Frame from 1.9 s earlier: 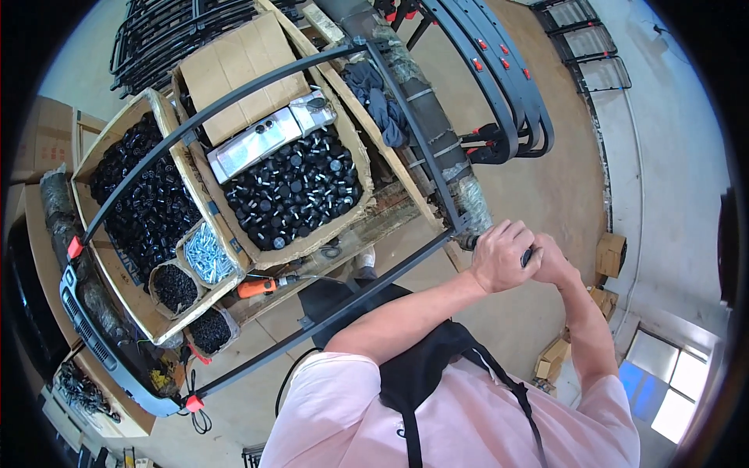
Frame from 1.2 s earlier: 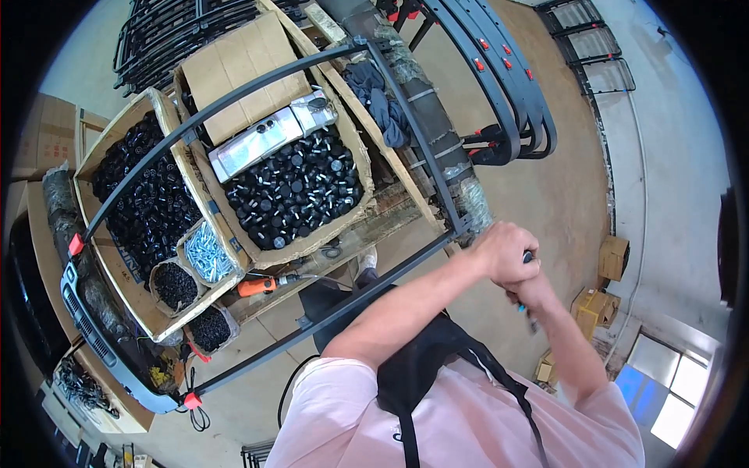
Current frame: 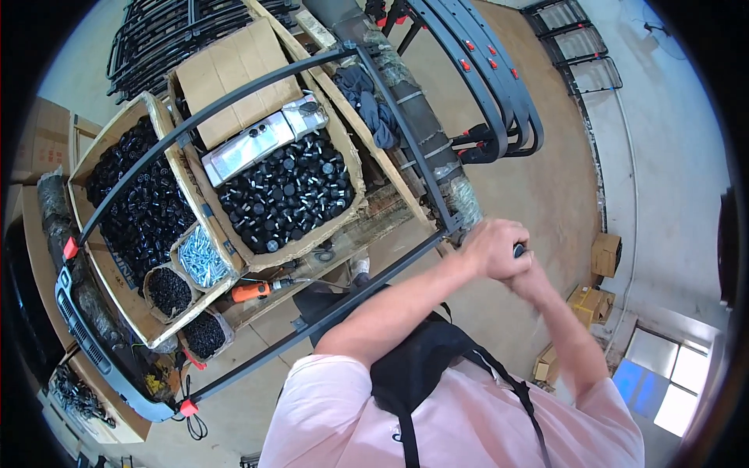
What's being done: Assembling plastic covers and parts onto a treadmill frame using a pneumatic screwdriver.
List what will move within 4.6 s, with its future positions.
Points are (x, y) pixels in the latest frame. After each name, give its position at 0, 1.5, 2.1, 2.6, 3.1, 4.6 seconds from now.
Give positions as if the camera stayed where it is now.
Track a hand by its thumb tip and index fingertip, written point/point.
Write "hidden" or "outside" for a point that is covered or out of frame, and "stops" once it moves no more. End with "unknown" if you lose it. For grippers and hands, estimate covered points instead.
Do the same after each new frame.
black and teal power screwdriver: (510, 263) (509, 292) (509, 290) (507, 297) (502, 299) (509, 254)
right hand: (491, 272)/(496, 267) (487, 272)/(488, 267) (489, 279)/(491, 272) (484, 271)/(493, 275) (479, 270)/(482, 276) (493, 262)/(501, 260)

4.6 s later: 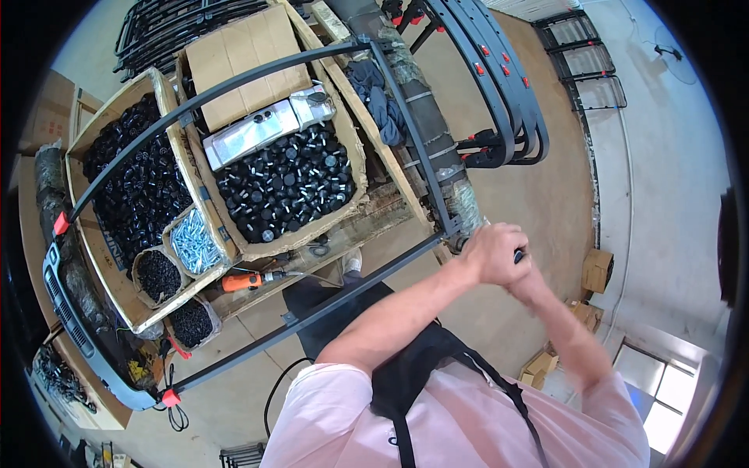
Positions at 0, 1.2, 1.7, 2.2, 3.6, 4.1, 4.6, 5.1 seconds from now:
black and teal power screwdriver: (507, 260) (500, 303) (500, 304) (499, 251) (499, 256) (517, 278) (458, 314) (407, 282)
left hand: (524, 257)/(516, 247) (518, 267)/(513, 262) (522, 266)/(518, 261) (526, 257)/(517, 255) (535, 270)/(519, 257) (549, 308)/(537, 292) (439, 320)/(432, 317) (383, 331)/(375, 329)
right hand: (489, 267)/(497, 265) (476, 276)/(480, 280) (480, 285)/(483, 288) (497, 273)/(499, 261) (502, 279)/(503, 264) (514, 309)/(516, 299) (457, 332)/(448, 305) (405, 301)/(406, 270)

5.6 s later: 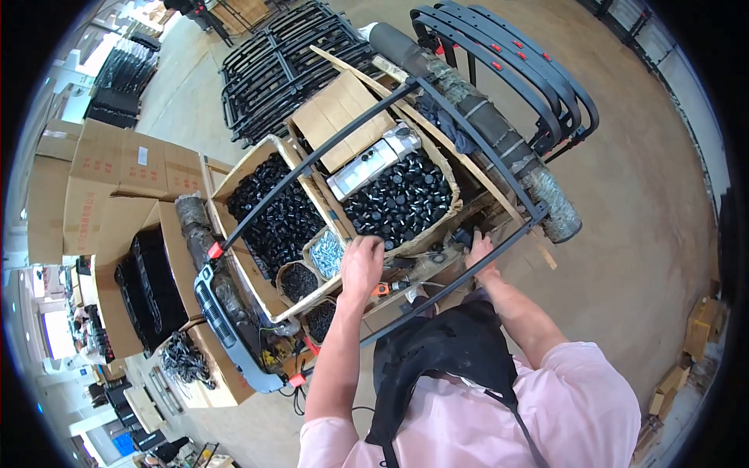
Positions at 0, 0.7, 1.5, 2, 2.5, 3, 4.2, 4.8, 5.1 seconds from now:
black treadmill frame with plastic cover and power cord: (351, 230) (351, 230) (358, 243) (356, 244) (353, 243) (352, 243) stops
black knob screw: hidden (399, 212) (539, 223) stops
left hand: (382, 246)/(378, 243) (394, 271)/(393, 267) (358, 326)/(358, 334) (360, 326)/(360, 331) stops
right hand: (469, 250)/(478, 227) (398, 227)/(401, 220) (540, 233)/(533, 219) (536, 234)/(532, 220) (531, 231)/(535, 218) (534, 234)/(541, 217) (538, 231)/(539, 218) (538, 233)/(545, 216) (532, 225)/(549, 224)

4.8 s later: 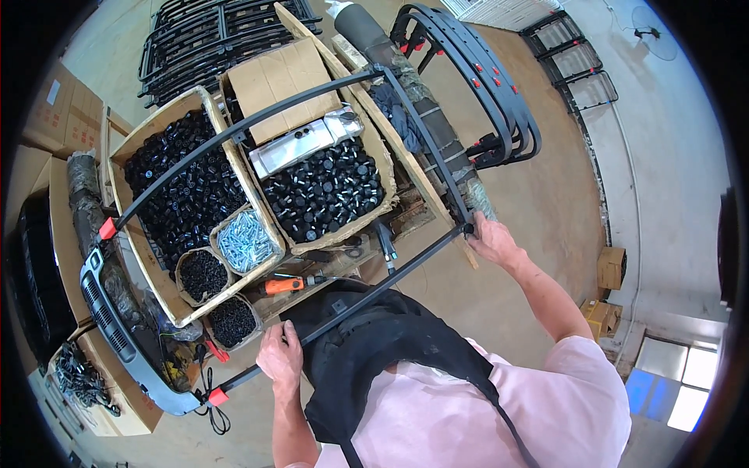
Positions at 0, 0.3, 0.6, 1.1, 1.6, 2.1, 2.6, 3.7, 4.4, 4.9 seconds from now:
black treadmill frame with plastic cover and power cord: (275, 232) (274, 232) (274, 231) (272, 232) (273, 232) (271, 231) (270, 231) (269, 233) (248, 240) (234, 266)
left hand: (287, 325)/(285, 329) (287, 325)/(284, 329) (287, 325)/(285, 328) (288, 326)/(285, 330) (288, 325)/(285, 330) (288, 324)/(286, 329) (289, 325)/(287, 327) (291, 325)/(288, 328) (297, 361)/(296, 358) (217, 382)/(229, 363)
right hand: (469, 238)/(476, 223) (464, 230)/(479, 230) (464, 225)/(475, 219) (466, 233)/(479, 228) (469, 241)/(478, 231) (481, 240)/(481, 235) (476, 239)/(476, 234) (459, 228)/(472, 235) (462, 186)/(470, 187) (265, 116)/(270, 101)

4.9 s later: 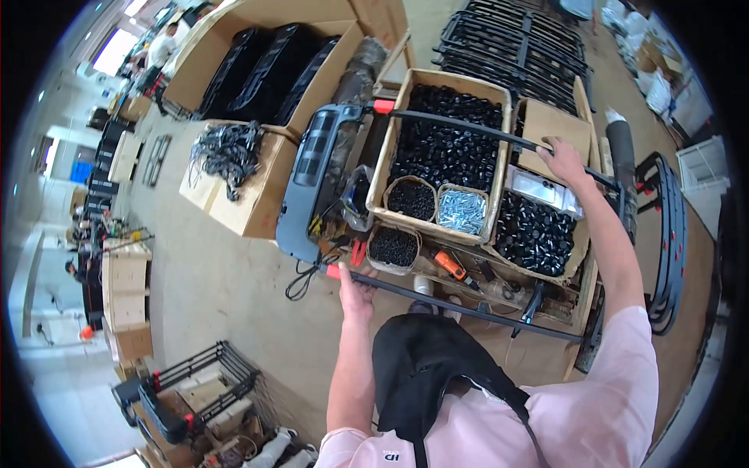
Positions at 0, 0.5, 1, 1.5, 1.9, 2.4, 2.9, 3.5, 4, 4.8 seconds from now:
black treadmill frame with plastic cover and power cord: (445, 216) (431, 224) (347, 277) (226, 309) (193, 288) (211, 289) (226, 239) (245, 232) stops
left hand: (341, 265)/(356, 268) (339, 267)/(354, 271) (264, 321)/(275, 314) (174, 332)/(178, 320) (154, 305)/(154, 296) (157, 277)/(153, 271) (187, 225)/(184, 221) (210, 217)/(210, 210) (260, 271)/(262, 269) (345, 274)/(347, 271)
right hand: (540, 151)/(547, 144) (519, 135)/(529, 141) (465, 166)/(513, 146) (269, 341)/(311, 321) (301, 342)/(312, 326) (284, 328)/(276, 315) (285, 274)/(287, 265) (286, 270)/(288, 265) (315, 283)/(325, 282) (420, 340)/(425, 336)

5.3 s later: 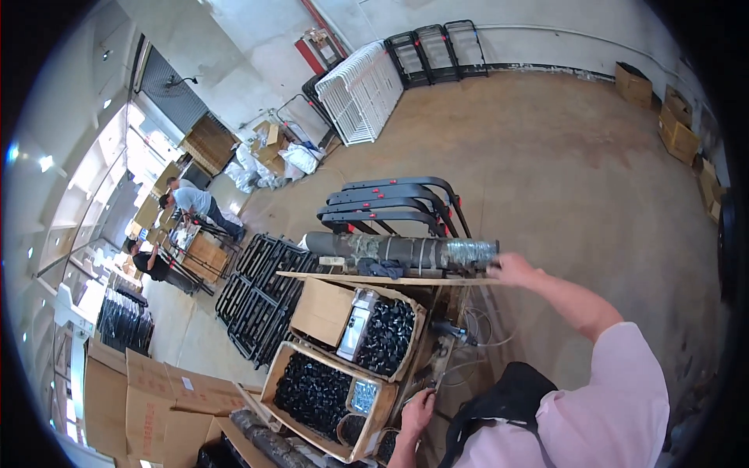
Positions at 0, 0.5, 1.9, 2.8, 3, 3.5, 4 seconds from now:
bare black treadmill frame with red clips: hidden (392, 190) (522, 215) (325, 383) (332, 397) (363, 379) (379, 372)
left hand: (431, 397)/(431, 392) (450, 359)/(445, 357) (537, 222)/(533, 229) outside outside outside outside
right hand: (487, 272)/(490, 269) (429, 177)/(426, 174) (553, 258)/(548, 267) (449, 241)/(450, 244) (426, 276)/(428, 278) (453, 324)/(449, 318) (447, 338)/(451, 328)

